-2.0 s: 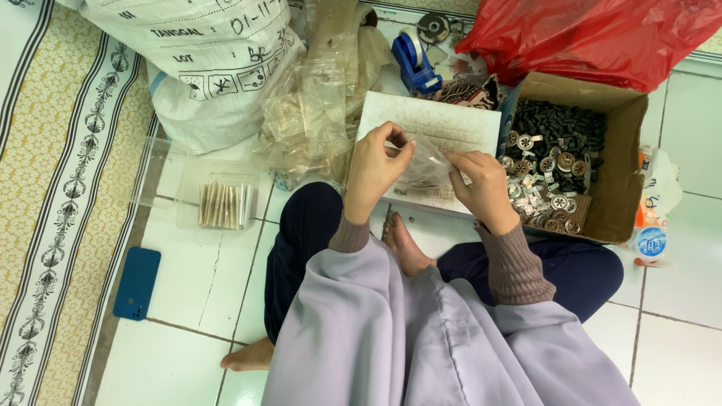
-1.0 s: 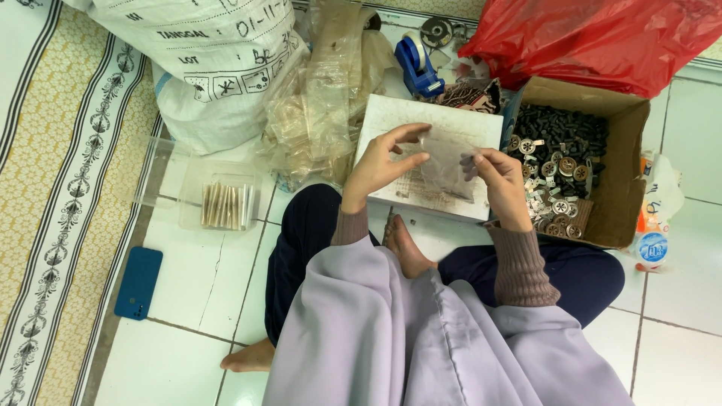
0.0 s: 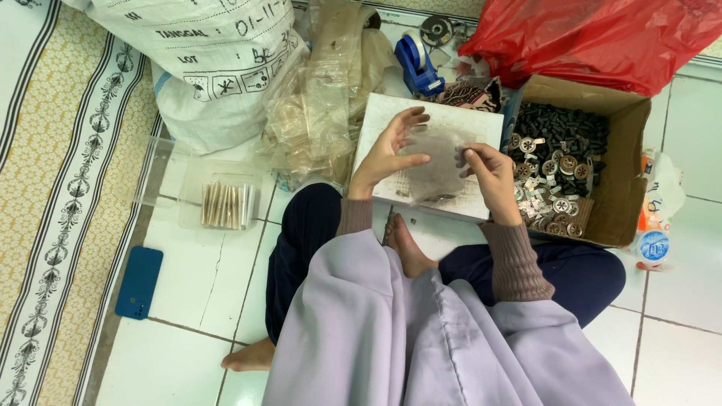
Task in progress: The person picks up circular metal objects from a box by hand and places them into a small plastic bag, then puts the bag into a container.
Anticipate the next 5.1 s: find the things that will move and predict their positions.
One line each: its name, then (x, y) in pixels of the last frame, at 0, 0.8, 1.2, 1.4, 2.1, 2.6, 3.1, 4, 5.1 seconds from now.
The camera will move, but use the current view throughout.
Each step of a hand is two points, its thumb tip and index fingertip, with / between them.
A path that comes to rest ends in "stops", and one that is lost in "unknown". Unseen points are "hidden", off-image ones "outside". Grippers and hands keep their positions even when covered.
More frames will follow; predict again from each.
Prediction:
small clear plastic bag of metal discs: (438, 164) (438, 166) (436, 166) (436, 164) (436, 169) (435, 168) (435, 172) (434, 171) (457, 154)
left hand: (433, 162)/(422, 106) (410, 132)/(421, 135) (422, 137)/(424, 123) (416, 130)/(421, 116) (414, 139)/(424, 139) (421, 139)/(420, 126) (424, 148)/(425, 141) (424, 149)/(424, 145) (458, 153)/(474, 150)
right hand: (466, 152)/(457, 148) (473, 138)/(464, 139) (465, 136)/(461, 129) (461, 136)/(464, 126) (462, 142)/(454, 141) (457, 140)/(460, 126) (459, 145)/(453, 144) (450, 151)/(446, 146) (484, 128)/(484, 117)

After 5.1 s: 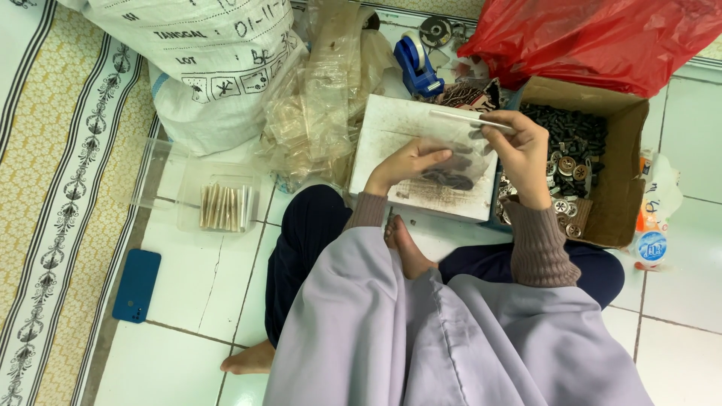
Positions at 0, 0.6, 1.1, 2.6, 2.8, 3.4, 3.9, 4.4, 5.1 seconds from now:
left hand: (458, 152)/(473, 150) (440, 134)/(462, 150) (452, 139)/(440, 172) (446, 146)/(464, 146) (447, 142)/(463, 143) (442, 137)/(456, 147) (442, 138)/(460, 145) (442, 137)/(458, 143) (436, 132)/(449, 139)
right hand: (484, 128)/(483, 117) (492, 135)/(478, 142) (485, 150)/(484, 118) (472, 147)/(466, 138) (469, 146)/(471, 127) (471, 130)/(474, 142) (463, 148)/(458, 132) (467, 143)/(468, 125) (473, 149)/(459, 143)

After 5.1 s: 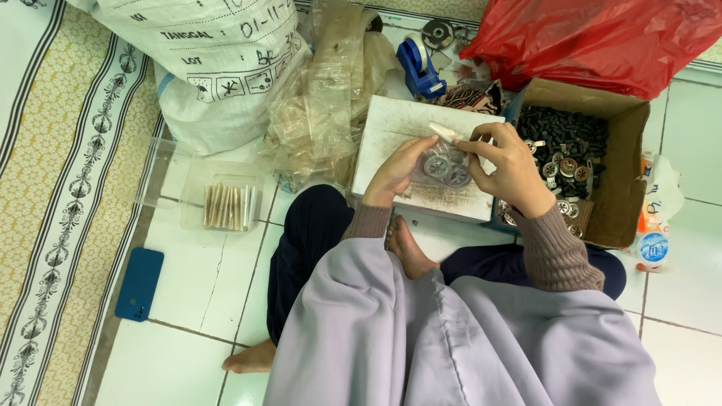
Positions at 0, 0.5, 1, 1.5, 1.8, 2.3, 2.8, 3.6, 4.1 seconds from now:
small clear plastic bag of metal discs: (447, 160) (450, 158) (452, 159) (454, 158) (453, 158) (411, 152) (404, 151) (406, 155) (402, 150)
left hand: (437, 134)/(449, 141) (451, 139)/(456, 139) (436, 133)/(451, 139) (437, 132)/(452, 138) (445, 145)/(456, 140) (401, 134)/(403, 145) (395, 142)/(395, 152) (396, 153)/(396, 161) (396, 146)/(395, 156)
right hand: (474, 151)/(460, 145) (465, 150)/(468, 133) (467, 140)/(471, 132) (470, 140)/(473, 131) (467, 141)/(469, 130) (439, 137)/(439, 122) (445, 84)/(448, 83) (443, 79)/(443, 85) (448, 89)/(451, 94)

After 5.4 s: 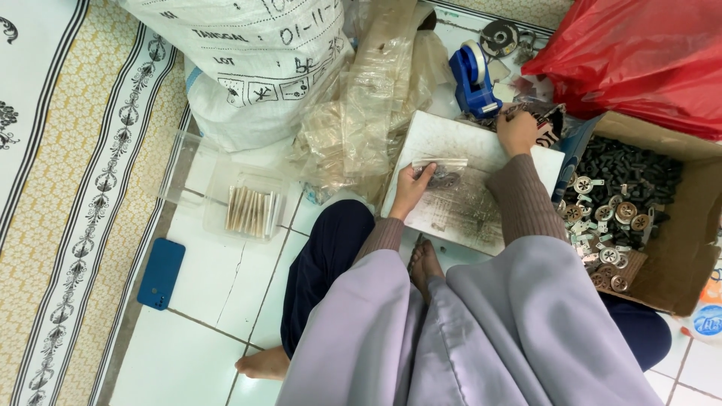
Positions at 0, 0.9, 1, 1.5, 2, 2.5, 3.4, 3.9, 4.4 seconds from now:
small clear plastic bag of metal discs: (442, 175) (457, 173) (466, 178) (483, 197) (491, 201) (495, 198) (501, 225) (499, 230) (494, 218)
left hand: (432, 167)/(429, 180) (449, 170)/(436, 158) (457, 178)/(449, 163) (479, 200)/(483, 198) (490, 211)/(486, 223) (488, 215)/(488, 222) (485, 229)/(487, 236) (492, 235)/(501, 233) (504, 230)/(502, 220)
right hand: (499, 118)/(504, 122) (476, 186)/(475, 181) (477, 187)/(476, 183) (487, 200)/(485, 198) (496, 203)/(493, 202) (499, 201)/(496, 203) (525, 226)/(559, 210) (516, 220)/(511, 218) (507, 218)/(507, 215)

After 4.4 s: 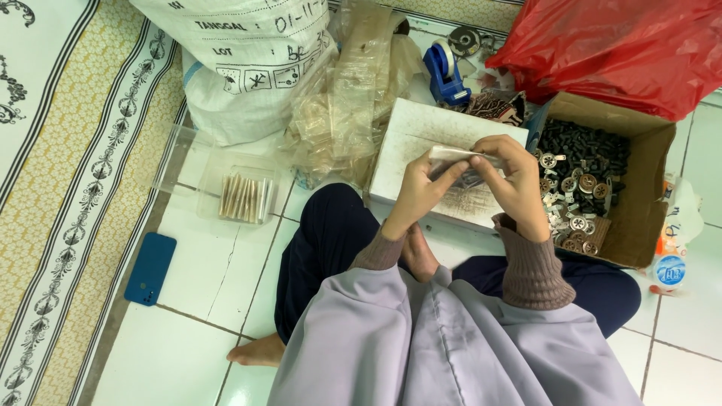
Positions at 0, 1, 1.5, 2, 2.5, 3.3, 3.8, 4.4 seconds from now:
small clear plastic bag of metal discs: (463, 166) (319, 203) (241, 196) (244, 191) (249, 188) (261, 200) stops
left hand: (469, 163)/(468, 157) (276, 225)/(274, 222) (204, 225)/(204, 215) (220, 205)/(215, 200) (234, 202)/(221, 195) (234, 202)/(208, 190) (265, 199)/(235, 190) (462, 180)/(441, 151)
right hand: (472, 157)/(472, 154) (301, 210)/(296, 204) (217, 203)/(210, 202) (225, 198)/(206, 181) (245, 205)/(231, 183) (242, 208)/(234, 187) (268, 191)/(256, 163) (486, 189)/(506, 158)

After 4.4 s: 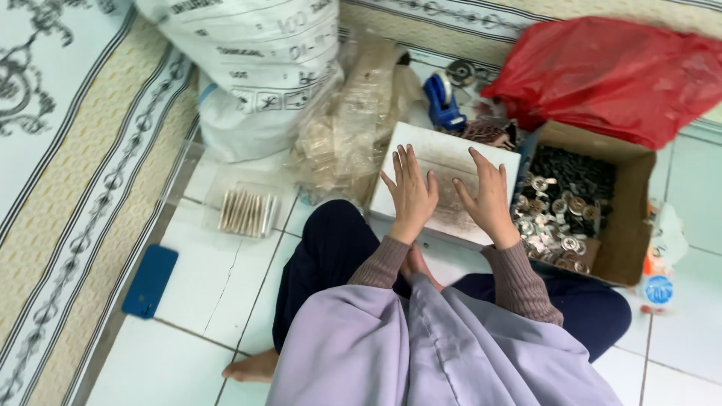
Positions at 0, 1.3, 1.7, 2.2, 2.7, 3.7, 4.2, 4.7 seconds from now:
bunch of circular metal discs: hidden hidden hidden hidden hidden (555, 206) (563, 205) (559, 190)
left hand: (432, 173)/(410, 147) (523, 223)/(525, 207) (529, 211)/(526, 205) (532, 220)/(534, 212) (523, 207)/(524, 188) (552, 218)/(549, 197) (559, 215)/(550, 205) (552, 186)/(554, 186)
right hand: (454, 180)/(471, 149) (532, 225)/(549, 217) (533, 220)/(543, 215) (536, 217)/(536, 212) (537, 212)/(557, 204) (548, 224)/(560, 215) (575, 204)/(584, 194) (565, 198)/(565, 193)

